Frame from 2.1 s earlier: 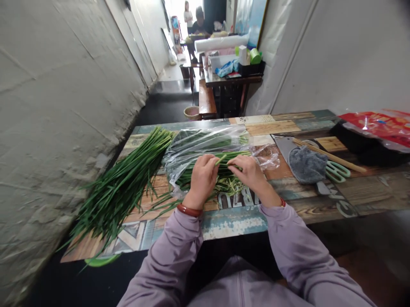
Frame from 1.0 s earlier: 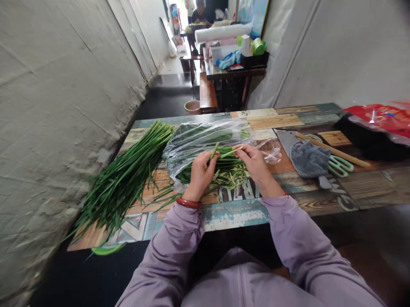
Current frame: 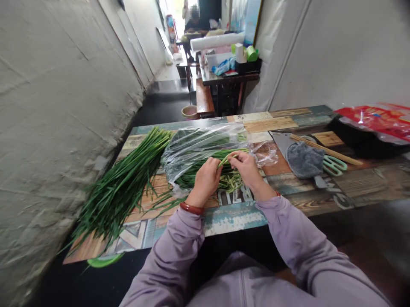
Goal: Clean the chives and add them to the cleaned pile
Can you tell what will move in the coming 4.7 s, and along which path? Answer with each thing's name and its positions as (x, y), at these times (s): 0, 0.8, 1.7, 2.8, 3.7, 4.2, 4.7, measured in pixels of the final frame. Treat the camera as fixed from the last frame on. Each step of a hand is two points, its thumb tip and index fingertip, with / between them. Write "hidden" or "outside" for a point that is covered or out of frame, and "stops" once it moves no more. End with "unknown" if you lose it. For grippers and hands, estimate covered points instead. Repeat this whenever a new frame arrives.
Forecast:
left hand: (221, 165)/(221, 169) (216, 161)/(215, 162) (217, 159)/(220, 160) (222, 165)/(222, 170) (221, 166)/(220, 170) (219, 166)/(215, 172) (220, 170)/(221, 170)
right hand: (229, 156)/(230, 156) (240, 155)/(239, 157) (230, 161)/(228, 163) (230, 156)/(230, 159) (237, 160)/(233, 150) (226, 164)/(224, 162) (228, 159)/(227, 164)

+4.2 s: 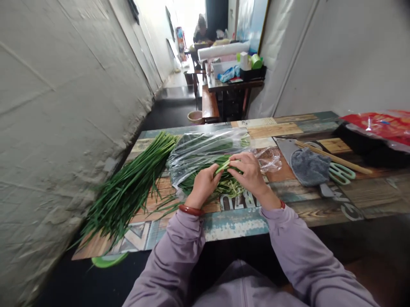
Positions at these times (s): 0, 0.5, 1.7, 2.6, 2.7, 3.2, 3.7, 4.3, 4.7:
small bunch of green chives: (218, 171) (223, 172) (219, 168) (221, 168) (216, 167) (206, 164) (221, 171) (209, 166) (211, 168)
left hand: (222, 170)/(218, 177) (223, 174)/(223, 174) (222, 169)/(220, 174) (215, 170)/(218, 165) (216, 168)/(218, 165) (211, 160)/(213, 163) (222, 174)/(221, 179) (213, 163)/(216, 166) (218, 165)/(220, 171)
right hand: (229, 169)/(227, 167) (231, 164)/(230, 169) (232, 162)/(233, 159) (249, 152)/(246, 151) (250, 153)/(246, 153) (244, 167)/(244, 168) (247, 166)/(243, 165) (243, 162)/(241, 163) (229, 158)/(229, 163)

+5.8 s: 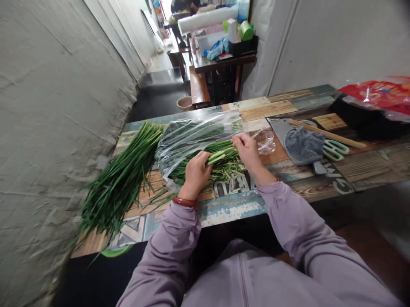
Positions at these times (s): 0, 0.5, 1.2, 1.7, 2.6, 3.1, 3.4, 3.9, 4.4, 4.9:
right hand: (232, 138)/(231, 146) (222, 150)/(221, 153) (221, 151)/(221, 156) (236, 134)/(235, 145) (216, 154)/(217, 154) (218, 158)/(218, 149) (220, 158)/(219, 146) (233, 147)/(233, 139) (220, 156)/(217, 153) (221, 153)/(222, 157)

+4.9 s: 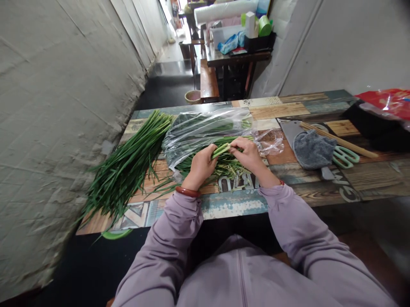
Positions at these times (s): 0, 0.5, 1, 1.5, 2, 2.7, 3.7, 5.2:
small bunch of green chives: (215, 153) (208, 148) (213, 152) (218, 153) (211, 150) (214, 151) (211, 152) (205, 147)
left hand: (217, 155)/(218, 156) (212, 148)/(212, 152) (216, 152)/(217, 153) (216, 155)/(219, 153) (216, 150)/(215, 153) (215, 153)/(217, 152) (203, 153)/(210, 142) (212, 143)/(214, 147)
right hand: (228, 148)/(228, 152) (245, 134)/(242, 137) (229, 146)/(228, 141) (239, 136)/(238, 143) (223, 151)/(222, 149) (232, 141)/(232, 138) (255, 128)/(251, 130) (247, 147)/(238, 148)

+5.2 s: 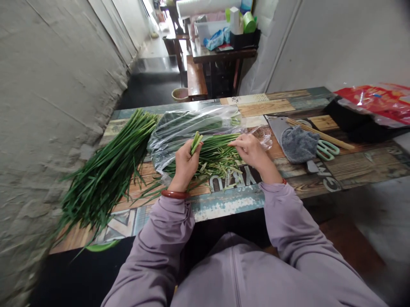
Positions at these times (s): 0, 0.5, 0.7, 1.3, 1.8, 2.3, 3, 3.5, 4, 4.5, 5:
small bunch of green chives: (194, 148) (196, 147) (196, 147) (196, 149) (197, 148) (195, 148) (202, 148) (208, 152) (207, 151) (208, 152) (209, 153)
left hand: (200, 143)/(203, 147) (202, 144)/(204, 146) (202, 144)/(205, 146) (203, 145)/(205, 149) (203, 145)/(205, 147) (202, 144)/(205, 149) (209, 145)/(213, 146) (216, 150)/(211, 157) (213, 150)/(208, 158) (215, 151)/(214, 157) (218, 153)/(215, 159)
right hand: (237, 145)/(228, 146) (248, 140)/(237, 142) (246, 140)/(240, 139) (242, 148)/(241, 144) (239, 143)/(239, 145) (236, 137)/(236, 138) (236, 137)/(234, 137) (226, 141)/(227, 136) (243, 132)/(241, 129) (224, 146)/(221, 145) (222, 146)/(223, 146)

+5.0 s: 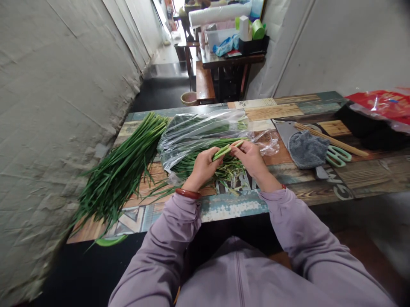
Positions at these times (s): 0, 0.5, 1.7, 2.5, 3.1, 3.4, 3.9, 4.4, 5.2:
left hand: (225, 155)/(222, 161) (223, 155)/(219, 162) (219, 155)/(218, 157) (219, 157)/(219, 160) (218, 156)/(218, 159) (217, 155)/(217, 159) (217, 155)/(218, 157) (217, 158)/(220, 157) (217, 162)/(223, 157)
right hand: (229, 148)/(230, 148) (228, 154)/(231, 139) (234, 151)/(232, 147) (241, 138)/(238, 143) (237, 142)/(237, 147) (255, 133)/(250, 143) (222, 155)/(223, 154) (235, 145)/(235, 139) (230, 152)/(227, 142)

